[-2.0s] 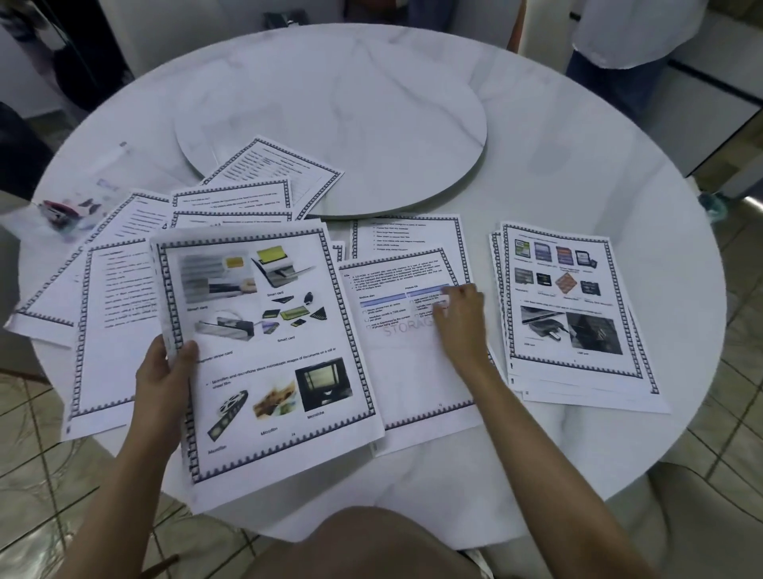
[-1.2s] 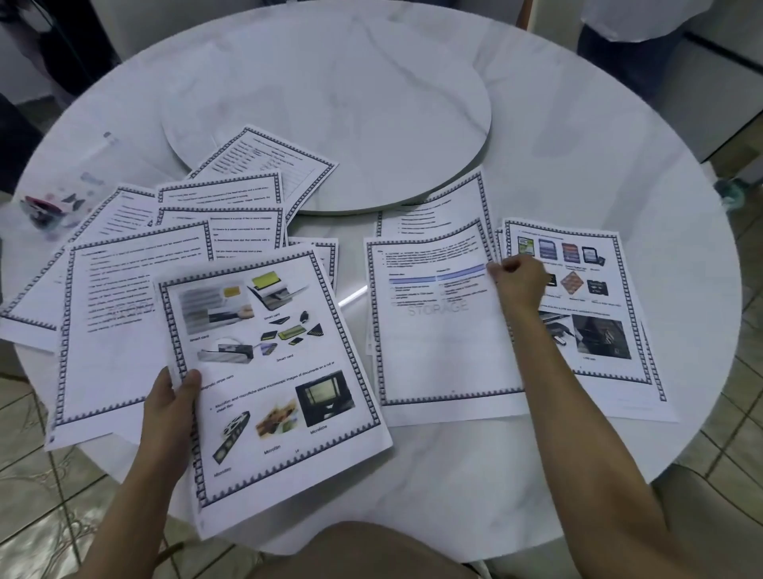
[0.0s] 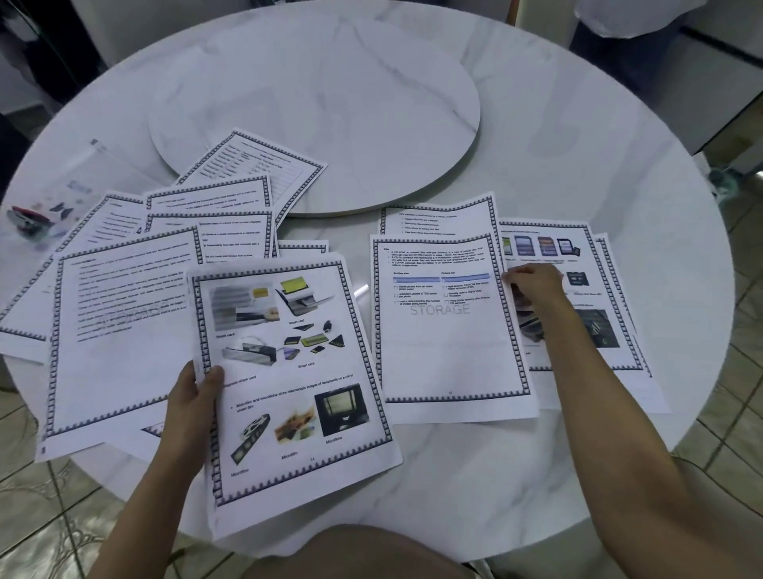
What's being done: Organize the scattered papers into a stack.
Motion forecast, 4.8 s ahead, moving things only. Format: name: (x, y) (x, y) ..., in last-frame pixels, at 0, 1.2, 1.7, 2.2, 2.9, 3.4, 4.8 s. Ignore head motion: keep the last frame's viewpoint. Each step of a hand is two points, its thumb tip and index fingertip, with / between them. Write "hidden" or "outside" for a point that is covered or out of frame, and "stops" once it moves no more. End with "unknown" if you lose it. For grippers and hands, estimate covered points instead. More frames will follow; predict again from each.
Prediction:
stack of printed pages with smart card and microfilm pictures: (292, 380) (288, 374) (283, 375) (280, 379) (264, 373) (213, 361) (325, 361)
printed page with blue table: (446, 319) (461, 459) stops
printed page with short bullet list: (441, 220) (544, 169) (537, 173) (496, 201) (455, 284) (467, 417) (467, 417)
printed page with memory card pictures: (565, 296) (565, 296) (565, 296) (565, 296) (565, 296) (565, 296) (594, 303)
left hand: (218, 364)/(224, 353) (212, 357)/(218, 344) (205, 358)/(210, 343) (201, 360)/(209, 346) (182, 361)/(189, 344) (126, 357)/(131, 337) (256, 359)/(257, 342)
right hand: (502, 277)/(507, 278) (650, 190)/(653, 188) (634, 205)/(643, 204) (585, 229)/(590, 227) (522, 292)/(520, 287) (515, 322)/(514, 317) (667, 322)/(668, 318)

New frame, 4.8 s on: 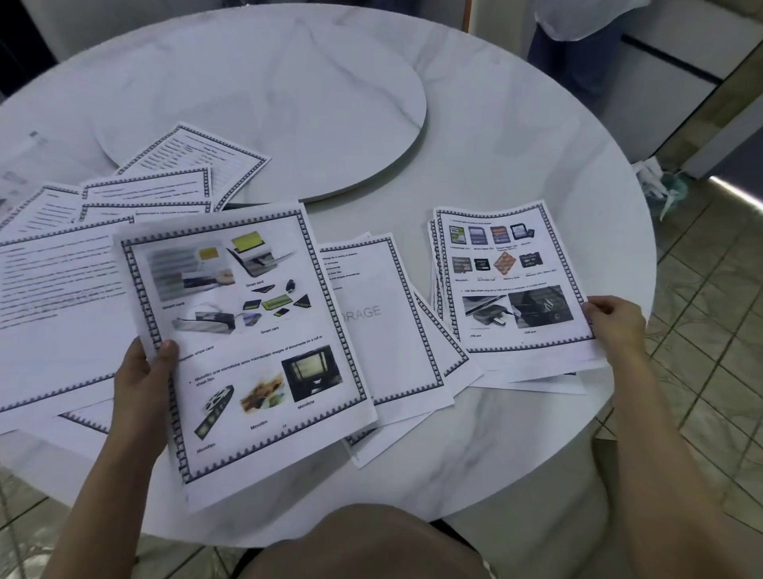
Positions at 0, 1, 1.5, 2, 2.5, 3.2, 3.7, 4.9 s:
stack of printed pages with smart card and microfilm pictures: (247, 343) (229, 333) (216, 334) (262, 330) (289, 326) (278, 321) (249, 322) (297, 386)
printed page with memory card pictures: (510, 284) (558, 203) (381, 297) (394, 309) stops
printed page with text and monitor picture: hidden (480, 303) (480, 303) (505, 295) (519, 291) (524, 199) (406, 289) (410, 371)
printed page full of text: hidden hidden hidden hidden hidden (519, 339) (519, 339) (554, 276)
left hand: (170, 338)/(174, 323) (155, 318)/(163, 306) (133, 326)/(142, 313) (188, 323)/(193, 306) (217, 315)/(220, 303) (203, 314)/(210, 305) (172, 324)/(177, 309) (222, 368)/(226, 353)
right hand: (585, 303)/(588, 300) (652, 270)/(656, 265) (464, 319)/(463, 315) (551, 318)/(594, 313) (562, 316)/(586, 309) (580, 247)/(580, 243) (472, 301)/(469, 299) (630, 284)/(632, 282)

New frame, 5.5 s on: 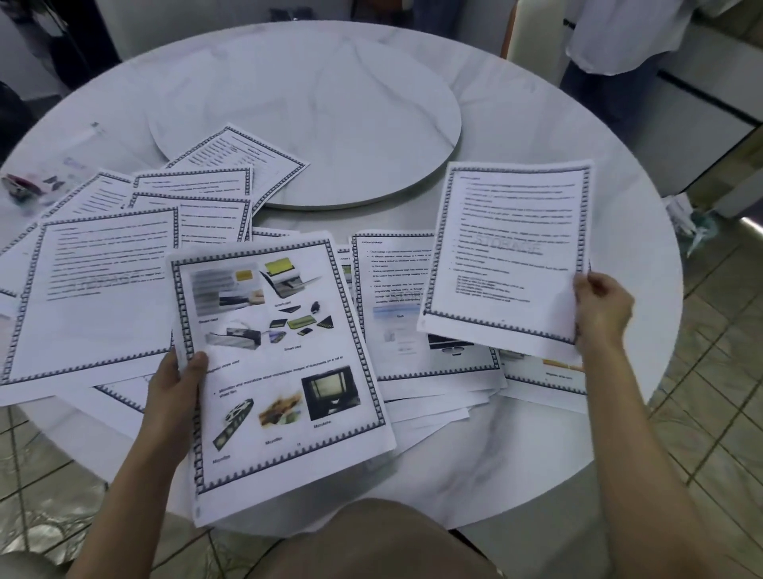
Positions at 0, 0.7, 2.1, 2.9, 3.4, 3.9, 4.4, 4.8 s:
stack of printed pages with smart card and microfilm pictures: (279, 364) (287, 361) (283, 369) (285, 375) (298, 369) (301, 387) (268, 400) (270, 390)
printed page full of text: (510, 253) (418, 287) (418, 287) (418, 287) (418, 287) (418, 287) (408, 298) (414, 288)
printed page with tape and stripe card pictures: (542, 372) (543, 315) (482, 281) (463, 290) (421, 273) (309, 378) (273, 397) (273, 394)
left hand: (201, 351)/(205, 337) (217, 343)/(223, 328) (216, 350)/(218, 337) (218, 353)/(219, 340) (230, 351)/(233, 337) (232, 350)/(230, 347) (201, 364)/(205, 351) (197, 357)/(203, 348)
right hand: (580, 274)/(579, 274) (562, 339)/(608, 345) (542, 308)/(542, 309) (521, 317)/(521, 315) (488, 304)/(487, 302) (375, 366)/(373, 366) (456, 329)/(491, 320) (485, 309)/(483, 309)

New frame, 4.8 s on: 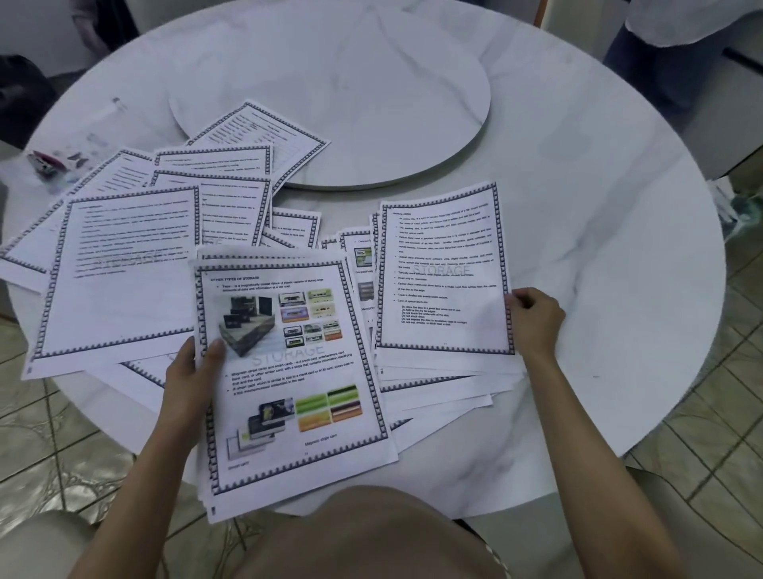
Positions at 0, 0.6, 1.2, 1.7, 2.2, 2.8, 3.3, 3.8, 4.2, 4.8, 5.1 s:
stack of printed pages with smart card and microfilm pictures: (291, 372) (299, 377) (294, 384) (275, 371) (261, 348) (255, 354) (262, 347) (258, 346) (258, 358) (264, 366) (270, 363)
printed page with memory card pictures: (361, 272) (361, 272) (361, 272) (361, 272) (361, 272) (361, 272) (361, 272) (361, 272) (410, 309) (426, 299) (422, 295)
printed page with text and monitor picture: (445, 371) (445, 371) (445, 371) (445, 371) (419, 288) (431, 284) (589, 292) (621, 403) stops
printed page full of text: (444, 275) (452, 277) (569, 248) (578, 289) (594, 226) stops
printed page with tape and stripe card pictures: (293, 376) (302, 379) (296, 383) (273, 372) (260, 348) (254, 354) (262, 347) (257, 346) (258, 358) (264, 366) (270, 363)
left hand: (219, 337)/(226, 329) (230, 362)/(229, 352) (225, 369)/(227, 362) (210, 362)/(204, 342) (196, 343)/(197, 327) (192, 352)/(187, 335) (202, 342)/(205, 333) (202, 343)/(205, 339) (199, 357)/(203, 352) (202, 364)/(207, 359) (208, 359)/(212, 356)
right hand: (511, 297)/(509, 296) (506, 289)/(506, 303) (626, 274)/(629, 274) (596, 287)/(601, 279) (449, 297)/(458, 275) (483, 263)/(482, 260) (643, 277)/(646, 276) (517, 282)/(521, 279) (462, 310)/(477, 296) (523, 280)/(527, 285) (471, 297)/(488, 291)

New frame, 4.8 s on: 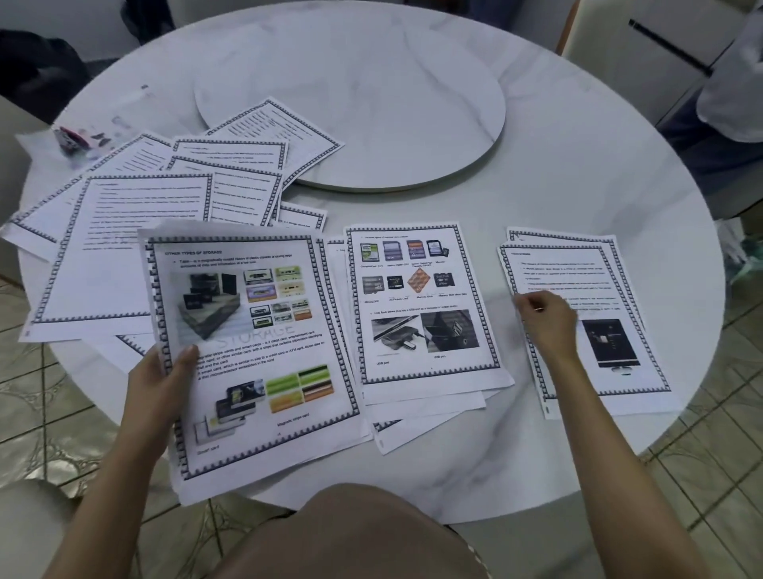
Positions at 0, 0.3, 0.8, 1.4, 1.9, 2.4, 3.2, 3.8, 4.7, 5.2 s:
stack of printed pages with smart card and microfilm pictures: (254, 352) (259, 350) (254, 355) (253, 353) (238, 358) (237, 354) (259, 347) (293, 360) (307, 357) (316, 365)
printed page with blue table: (409, 429) (409, 429) (409, 429) (409, 429) (409, 429) (427, 405) (546, 208) (546, 188) (408, 336) (331, 359)
printed page with short bullet list: (423, 405) (423, 405) (423, 405) (423, 405) (423, 405) (391, 313) (497, 247) (462, 263) stops
printed page with memory card pictures: (421, 304) (418, 301) (558, 300) (566, 309) stops
printed page with tape and stripe card pictures: (254, 352) (259, 350) (254, 355) (253, 353) (238, 358) (237, 354) (259, 347) (293, 360) (293, 356) hidden
left hand: (194, 343)/(199, 339) (199, 339)/(205, 338) (194, 347)/(198, 342) (192, 343)/(195, 338) (175, 350)/(179, 343) (173, 344)/(180, 339) (198, 334)/(205, 329) (233, 344)/(240, 340) (252, 341)/(257, 334) (245, 331)/(259, 329)
right hand: (518, 294)/(522, 300) (466, 307)/(483, 303) (617, 318)/(619, 327) (444, 317)/(475, 308) (467, 311)/(463, 309) (456, 292)/(456, 289) (585, 199)/(592, 205) (652, 213)/(657, 220) (475, 334)/(475, 333) (404, 338)/(402, 339)

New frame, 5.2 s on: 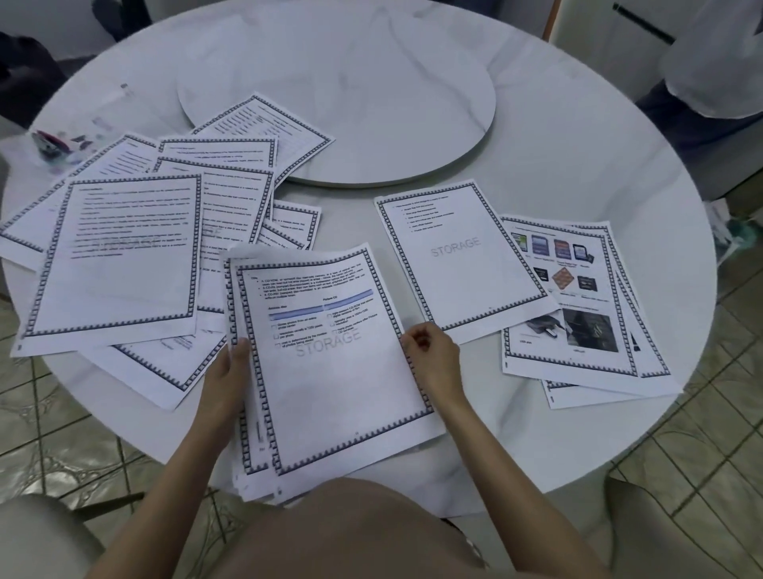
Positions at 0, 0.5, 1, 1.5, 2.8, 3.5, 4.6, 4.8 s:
stack of printed pages with smart card and microfilm pictures: (320, 365) (323, 359) (334, 357) (334, 352) (352, 344) (378, 350) stops
printed page with blue table: (334, 358) (329, 357) (328, 356) (325, 346) (338, 341) (360, 346) stops
printed page with memory card pictures: (565, 298) (565, 298) (567, 297) (706, 240) (467, 261) stops
printed page with text and monitor picture: (602, 390) (602, 390) (602, 390) (602, 390) (616, 307) (637, 311) (750, 260) (747, 244)
left hand: (245, 335)/(259, 332) (253, 335)/(263, 335) (277, 341)/(272, 331) (270, 335)/(271, 325) (293, 322)/(296, 314) (320, 328)/(322, 323) stops
right hand: (407, 335)/(404, 336) (554, 305)/(554, 303) (595, 337)/(622, 343) outside/(762, 291) (601, 323)/(651, 323) (607, 326)/(661, 340) outside (760, 277)/(748, 278)

